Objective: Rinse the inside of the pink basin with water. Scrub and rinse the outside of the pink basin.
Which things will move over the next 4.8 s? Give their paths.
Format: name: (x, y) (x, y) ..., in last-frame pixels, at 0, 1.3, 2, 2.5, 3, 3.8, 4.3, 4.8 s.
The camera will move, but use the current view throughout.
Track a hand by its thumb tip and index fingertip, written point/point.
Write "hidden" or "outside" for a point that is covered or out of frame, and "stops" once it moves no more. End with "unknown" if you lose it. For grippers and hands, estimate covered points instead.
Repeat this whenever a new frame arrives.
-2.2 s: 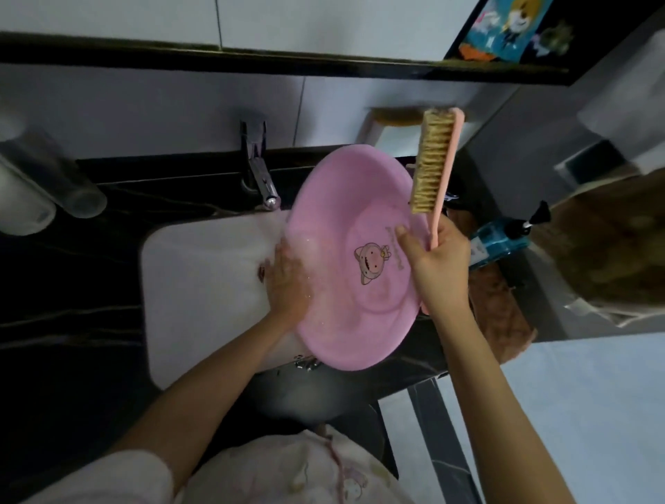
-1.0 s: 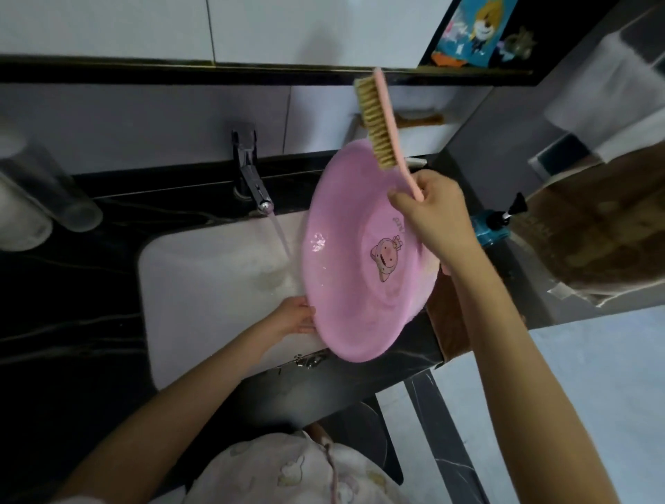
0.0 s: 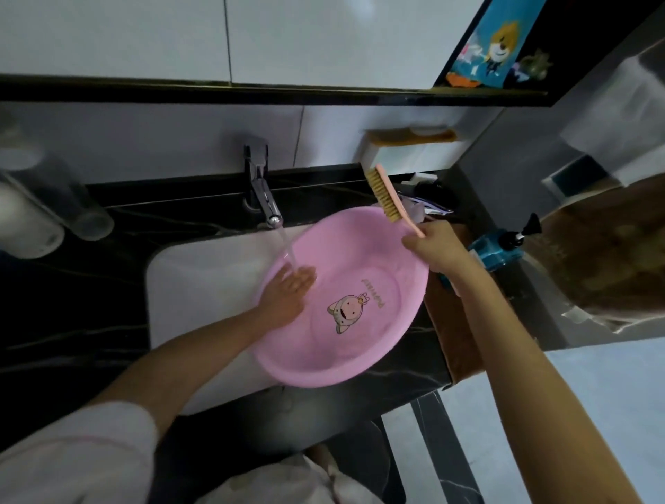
pink plastic basin: (343, 297) (313, 313) (226, 300) (280, 302) (338, 269) (343, 265) (366, 280) (343, 271)
pink-handled scrub brush: (396, 205) (391, 259) (321, 260) (368, 234) (441, 237) (436, 232) (371, 149) (413, 213)
left hand: (303, 295)/(313, 267) (223, 297)/(214, 276) (139, 297)/(119, 271) (181, 309)/(176, 289) (261, 268)/(251, 235) (317, 316)/(318, 289) (370, 356)/(368, 331) (300, 306)/(306, 290)
right hand: (407, 240)/(405, 243) (395, 280)/(394, 289) (312, 264)/(305, 276) (352, 248)/(350, 252) (407, 258)/(401, 275) (404, 258)/(402, 285) (382, 188)/(382, 196) (424, 236)/(420, 246)

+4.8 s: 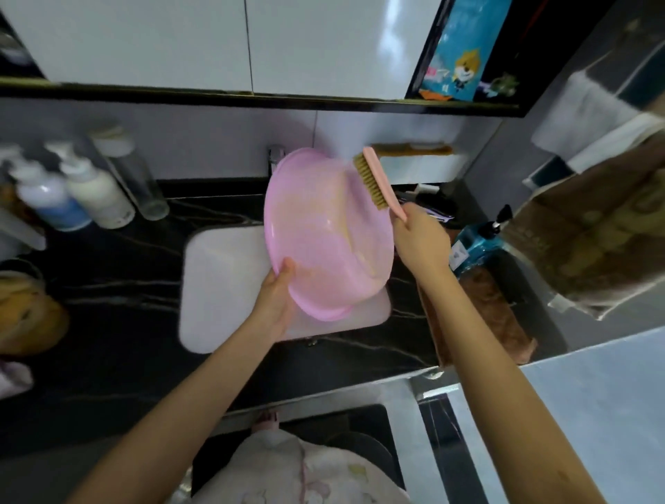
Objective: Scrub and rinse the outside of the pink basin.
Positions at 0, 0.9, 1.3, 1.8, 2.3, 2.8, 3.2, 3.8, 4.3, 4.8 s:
pink plastic basin: (328, 233) (316, 325) (299, 292) (290, 291) (295, 288) stops
pink-handled scrub brush: (386, 189) (377, 260) (364, 261) (335, 249) (316, 246) (305, 241) (297, 248) (316, 269) (339, 255) (339, 248)
left hand: (292, 256)/(300, 250) (281, 352)/(280, 354) (255, 316)/(267, 317) (264, 301)/(223, 301) (275, 296)/(223, 288) (274, 294)/(213, 288) (273, 296)/(214, 288) (274, 297)/(215, 288) (274, 296)/(214, 288) (275, 297)/(218, 277)
right hand: (393, 207)/(394, 219) (394, 275)/(382, 267) (381, 272)/(373, 271) (346, 243)/(339, 237) (328, 244)/(318, 243) (317, 244)/(304, 239) (306, 250)/(293, 247) (334, 268)/(315, 265) (345, 253)/(337, 253) (349, 249)/(337, 243)

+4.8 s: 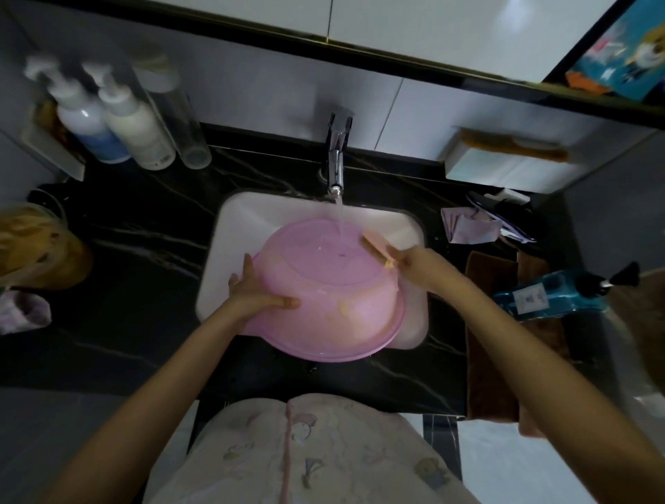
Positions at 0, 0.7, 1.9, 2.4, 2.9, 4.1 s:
pink plastic basin: (327, 290) (320, 297) (279, 275) (261, 275) (266, 274) (263, 269)
pink-handled scrub brush: (386, 254) (334, 224) (367, 246) (359, 263) (363, 282) (359, 294)
left hand: (298, 302)/(245, 253) (236, 274)/(239, 291) (193, 293)/(217, 292) (173, 316)/(184, 316) (182, 314)/(198, 312) (222, 323)/(239, 313)
right hand: (398, 259)/(385, 246) (330, 222)/(339, 231) (371, 243)/(362, 244) (352, 262)/(348, 267) (359, 281)/(350, 273) (354, 291)/(347, 295)

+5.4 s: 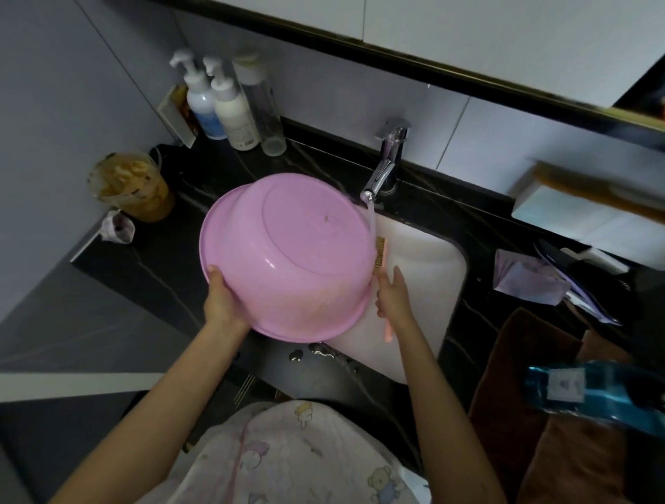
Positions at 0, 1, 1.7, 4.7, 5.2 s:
pink-handled scrub brush: (383, 272) (377, 280) (380, 271) (391, 301) (380, 263)
left hand: (220, 260)/(228, 271) (223, 280)/(236, 290) (238, 276)/(249, 284) (377, 230)/(372, 234) (369, 226)/(358, 228)
right hand: (379, 268)/(384, 264) (373, 283)/(383, 259) (377, 263)/(374, 255) (373, 300)/(372, 299) (361, 261)/(359, 259)

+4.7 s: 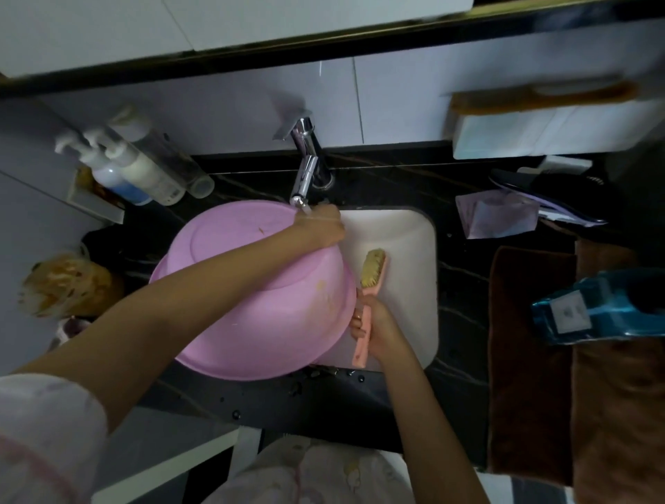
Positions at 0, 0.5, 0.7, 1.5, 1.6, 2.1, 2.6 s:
pink plastic basin: (258, 292) (240, 299) (236, 300) (235, 299) (241, 299) (258, 300) (255, 302)
pink-handled scrub brush: (370, 294) (348, 259) (347, 253) (343, 296) (350, 289) (368, 269) (361, 266)
left hand: (328, 229)/(326, 234) (316, 229)/(309, 235) (322, 245)/(318, 248) (307, 218)/(293, 230) (303, 214)/(292, 224) (340, 254)/(336, 258) (317, 229)/(316, 236)
right hand: (352, 300)/(350, 300) (327, 265)/(326, 263) (322, 261)/(321, 263) (325, 310)/(325, 302) (327, 297)/(322, 294) (342, 265)/(336, 266) (340, 262)/(335, 264)

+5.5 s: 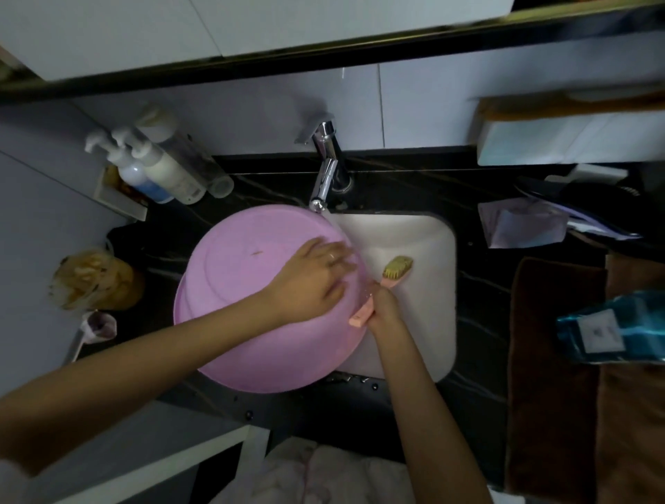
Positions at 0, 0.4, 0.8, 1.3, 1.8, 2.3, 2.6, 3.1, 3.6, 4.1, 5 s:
pink plastic basin: (270, 297) (263, 300) (263, 300) (263, 300) (263, 301) (278, 294) (284, 305) (304, 309) (303, 307) (304, 307) (328, 316)
pink-handled scrub brush: (387, 285) (372, 277) (371, 273) (370, 267) (369, 262) (388, 264) (394, 269) (398, 279) (398, 278) (399, 278) (438, 287)
left hand: (342, 285)/(348, 267) (351, 269)/(357, 247) unknown

